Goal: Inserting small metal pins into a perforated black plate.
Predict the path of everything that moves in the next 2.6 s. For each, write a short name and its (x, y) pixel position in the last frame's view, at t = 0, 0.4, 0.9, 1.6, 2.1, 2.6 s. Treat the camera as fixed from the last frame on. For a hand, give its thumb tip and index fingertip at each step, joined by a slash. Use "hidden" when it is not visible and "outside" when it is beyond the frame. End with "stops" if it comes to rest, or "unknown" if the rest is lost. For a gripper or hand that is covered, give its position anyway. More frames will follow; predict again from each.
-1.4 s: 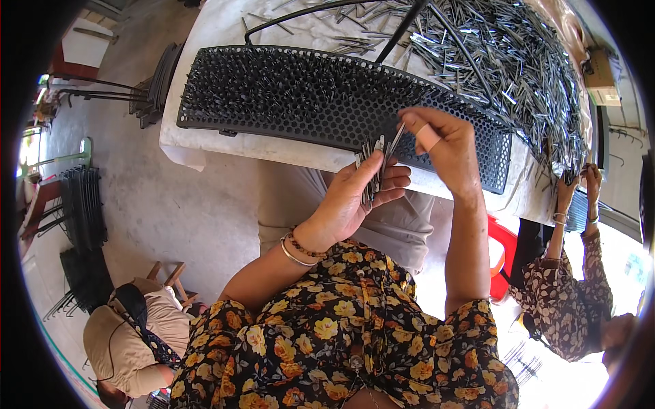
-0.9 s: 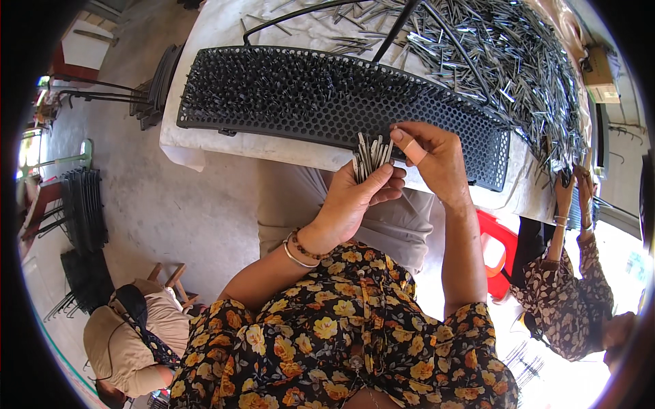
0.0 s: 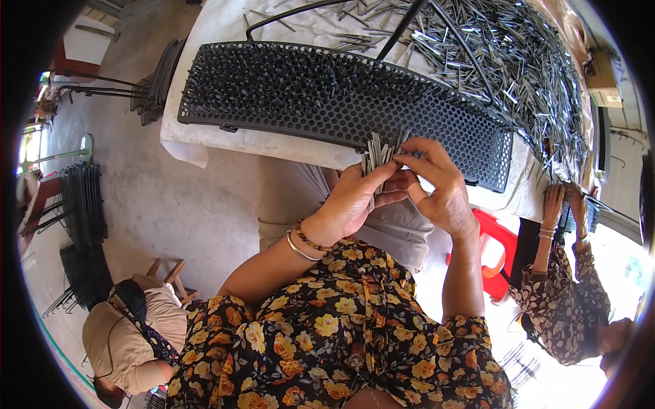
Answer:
single thin metal pin: (400, 144) (400, 145) (397, 148) (404, 94) (409, 87) hidden
right hand: (411, 173)/(406, 156) (402, 180)/(401, 162) (408, 159)/(408, 145) (408, 100)/(416, 85) (413, 88)/(419, 80) (384, 129)/(386, 117)

